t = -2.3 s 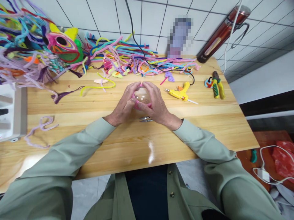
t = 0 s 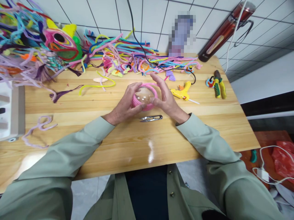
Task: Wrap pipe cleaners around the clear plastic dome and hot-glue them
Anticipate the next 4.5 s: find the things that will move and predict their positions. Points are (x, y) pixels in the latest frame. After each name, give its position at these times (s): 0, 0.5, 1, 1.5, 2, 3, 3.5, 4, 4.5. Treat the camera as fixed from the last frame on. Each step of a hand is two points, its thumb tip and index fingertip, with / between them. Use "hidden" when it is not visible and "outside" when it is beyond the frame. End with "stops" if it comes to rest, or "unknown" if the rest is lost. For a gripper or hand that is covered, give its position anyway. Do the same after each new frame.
left hand: (146, 108)/(144, 84) (146, 108)/(145, 84) (146, 108)/(145, 84) (141, 104)/(145, 84) (137, 100)/(145, 84) (141, 105)/(144, 84) stops
right hand: (148, 103)/(148, 74) (156, 92)/(144, 77) (146, 110)/(141, 82) (143, 108)/(141, 83) (142, 108)/(141, 83) (139, 109)/(141, 84) (139, 108)/(141, 85) (141, 110)/(140, 83) (146, 109)/(139, 83)

